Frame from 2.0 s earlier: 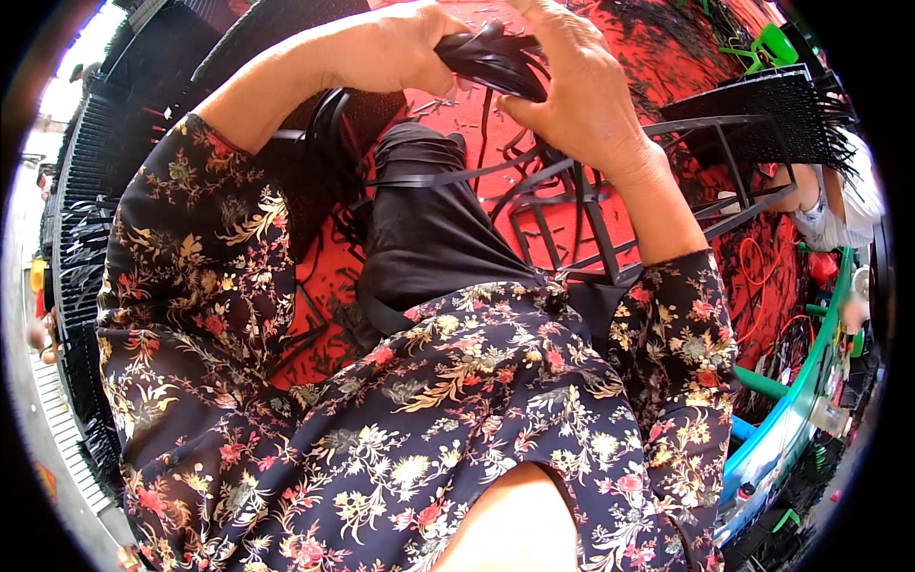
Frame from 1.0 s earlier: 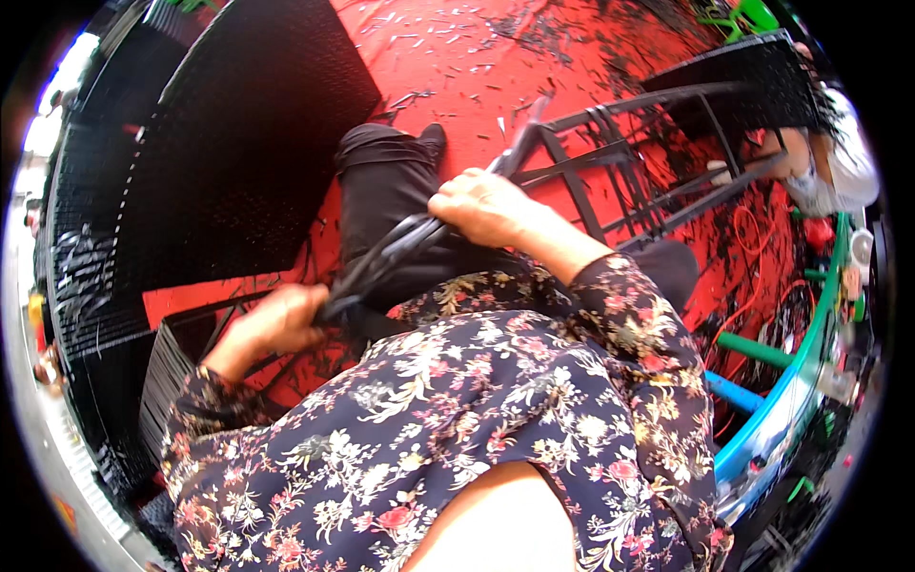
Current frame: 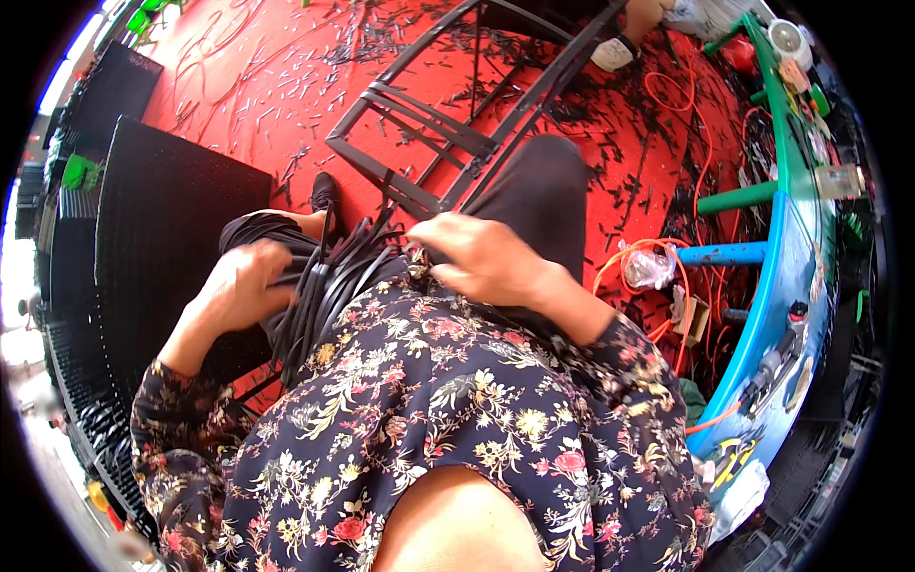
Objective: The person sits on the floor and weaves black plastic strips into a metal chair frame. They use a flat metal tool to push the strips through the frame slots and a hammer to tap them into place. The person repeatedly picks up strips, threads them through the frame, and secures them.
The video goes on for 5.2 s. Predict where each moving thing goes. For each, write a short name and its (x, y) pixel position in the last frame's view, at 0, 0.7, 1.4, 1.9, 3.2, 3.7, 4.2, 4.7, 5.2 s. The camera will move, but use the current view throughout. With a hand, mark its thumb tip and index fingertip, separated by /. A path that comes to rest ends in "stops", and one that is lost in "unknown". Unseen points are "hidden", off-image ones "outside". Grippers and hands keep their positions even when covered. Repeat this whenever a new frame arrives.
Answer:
black metal chair frame: (465, 100) (448, 97) (484, 69) (460, 73) (346, 79) (379, 78) (382, 67) (379, 64) (355, 68)
flat metal weaving tool: hidden hidden hidden hidden (807, 265) (521, 145) (462, 188) (449, 171) (446, 126)
left hand: (289, 299)/(279, 270) (402, 140)/(396, 122) (415, 150)/(397, 150) (373, 157)/(355, 156) (345, 117)/(337, 110) (386, 146)/(379, 133) (395, 152)/(385, 154) (390, 142)/(376, 149) (366, 146)/(361, 139)
right hand: (443, 264)/(421, 233) (547, 209)/(540, 198) (743, 377)/(747, 371) (715, 439)/(724, 444) (789, 315)/(790, 291) (529, 182)/(507, 186) (477, 232)/(475, 188) (475, 207)/(463, 166) (463, 164)/(455, 121)

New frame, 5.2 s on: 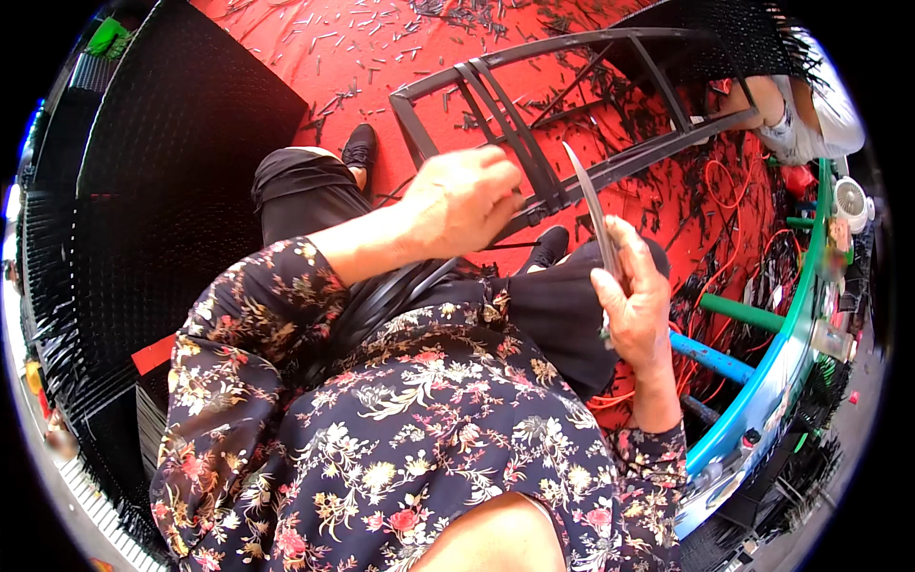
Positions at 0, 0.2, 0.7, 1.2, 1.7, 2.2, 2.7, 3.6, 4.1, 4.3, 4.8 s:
black metal chair frame: (565, 122) (577, 132) (563, 172) (568, 173) (574, 164) (576, 154) (565, 141) (562, 151) stops
flat metal weaving tool: (599, 222) (581, 161) (549, 157) (541, 161) (563, 146) (648, 223) (609, 212) (589, 262) (574, 265) (579, 269) (597, 294)
left hand: (509, 193)/(508, 183) (459, 77)/(461, 65) (490, 102)/(484, 128) (492, 101)/(484, 129) (496, 89)/(489, 114) (497, 102)/(484, 103) (482, 94)/(463, 92) (511, 224)/(510, 180) (505, 251)/(497, 232) (511, 254)/(500, 240) (521, 266)/(507, 254)
right hand: (596, 271)/(609, 222) (592, 208)/(592, 156) (570, 198)/(561, 148) (558, 207)/(551, 162) (579, 178)/(574, 134) (628, 254)/(630, 231) (571, 217)/(572, 221) (590, 298)/(599, 257) (599, 309)/(588, 271) (614, 308)/(595, 269) (597, 333)/(605, 297)

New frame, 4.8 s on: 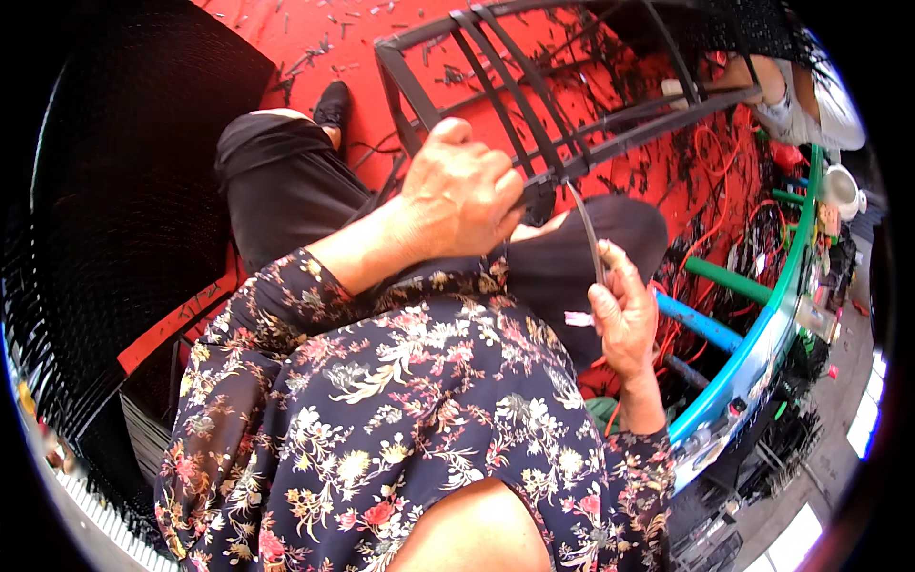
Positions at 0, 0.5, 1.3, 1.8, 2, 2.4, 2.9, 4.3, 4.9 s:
black metal chair frame: (565, 93) (572, 82) (591, 75) (586, 66) (586, 74) (584, 85) (568, 71) (566, 51) (561, 28)
flat metal weaving tool: (592, 246) (604, 218) (630, 166) (544, 88) (566, 86) (612, 134) (571, 154) (572, 127) (538, 99)
left hand: (510, 211)/(495, 196) (513, 205)/(500, 191) (501, 198)/(495, 180) (512, 209)/(501, 189) (516, 214)/(504, 193) (505, 202)/(502, 180) (492, 190)/(486, 168) (469, 130)/(468, 103) (466, 117)/(464, 89)
right hand: (592, 289)/(599, 250) (591, 267)/(603, 224) (602, 205)/(600, 184) (566, 120)/(567, 91) (579, 124)/(581, 94) (606, 172)/(618, 149) (547, 182)/(551, 163) (533, 136)/(535, 129) (485, 99)/(483, 85)

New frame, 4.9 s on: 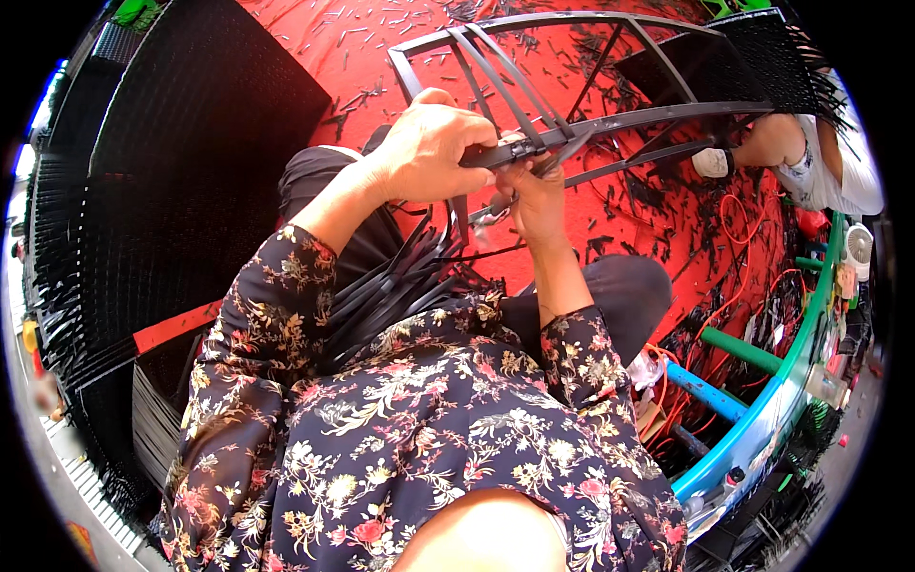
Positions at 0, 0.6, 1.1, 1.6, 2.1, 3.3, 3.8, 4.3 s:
black metal chair frame: (572, 93) (565, 90) (579, 111) (596, 138) (590, 158) (603, 196) (625, 216) (604, 170)
flat metal weaving tool: (550, 163) (533, 138) (603, 245) (609, 208) (575, 123) (587, 166) (658, 303) (640, 253)
left hand: (480, 178)/(480, 151) (467, 153)/(461, 131) (495, 212)/(491, 190) (509, 261)/(510, 233) (472, 81)/(478, 58) (524, 156)/(544, 131) (547, 185)/(555, 158) (485, 207)/(498, 176)
right hand: (500, 161)/(500, 148) (490, 146)/(499, 155) (573, 249)/(576, 226) (606, 233)/(611, 197) (582, 144)/(573, 109) (600, 192)/(591, 159) (627, 305)/(657, 282) (594, 250)/(621, 248)

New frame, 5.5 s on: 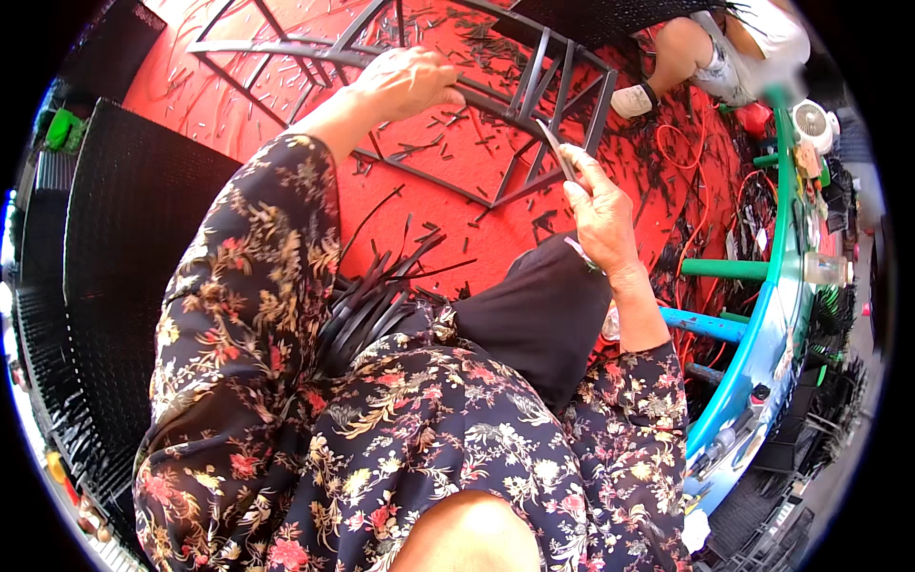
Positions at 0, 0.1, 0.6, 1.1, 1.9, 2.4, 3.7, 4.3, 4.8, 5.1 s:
black metal chair frame: (415, 86) (418, 90) (453, 133) (454, 137) (450, 144) (444, 141) (430, 133) (428, 138) (441, 133) (435, 129)
flat metal weaving tool: (562, 157) (562, 162) (600, 227) (602, 233) (610, 225) (587, 225) (570, 210) (572, 218) (589, 215) (572, 212)
left hand: (454, 102)/(441, 82) (464, 122)/(449, 103) (527, 199)/(524, 180) (562, 195)/(536, 194) (551, 207)/(526, 193) (532, 207)/(504, 195) (529, 184)/(503, 171) (534, 192)/(506, 181) (548, 189)/(519, 177) (540, 184)/(511, 171)
right hand: (569, 184)/(568, 149) (570, 189)/(569, 157) (608, 253)/(608, 221) (611, 258)/(609, 227) (637, 249)/(613, 224) (596, 250)/(588, 218) (578, 237)/(576, 206) (577, 244)/(580, 213) (596, 236)/(595, 206) (570, 237)/(578, 209)

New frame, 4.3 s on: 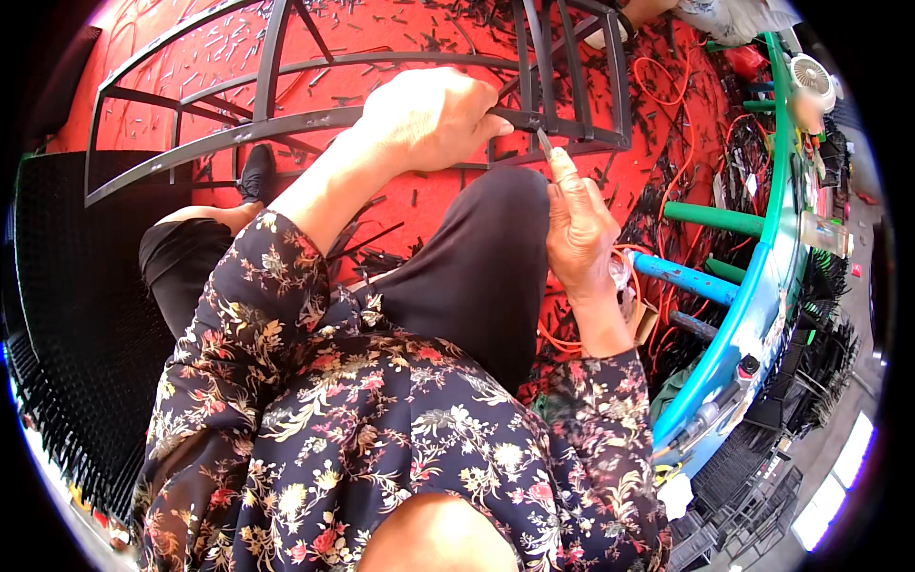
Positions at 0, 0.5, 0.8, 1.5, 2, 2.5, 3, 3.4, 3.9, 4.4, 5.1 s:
black metal chair frame: (365, 71) (382, 65) (373, 61) (366, 59) (372, 60) (361, 53) (360, 48) (364, 48) (363, 44) (401, 55) (401, 60)
flat metal weaving tool: (549, 154) (570, 151) (549, 147) (537, 136) (560, 133) (556, 114) (539, 117) (544, 133) (549, 271) (550, 272) (645, 452)
left hand: (500, 125)/(465, 114) (518, 121)/(482, 108) (507, 116)/(471, 102) (501, 104)/(469, 97) (508, 102)/(476, 95) (504, 87)/(468, 77) (506, 85)/(468, 74) (501, 86)/(480, 73) (499, 61)/(474, 66) outside/(416, 1) (406, 8)/(395, 15)
right hand: (556, 186)/(558, 149) (580, 176)/(577, 141) (547, 177)/(556, 144) (528, 155)/(543, 123) (563, 154)/(563, 118) (564, 130)/(560, 96) (527, 125)/(545, 106) (537, 158)/(548, 141) (537, 280)/(543, 270) (548, 290)/(548, 279) (672, 452)/(680, 459)

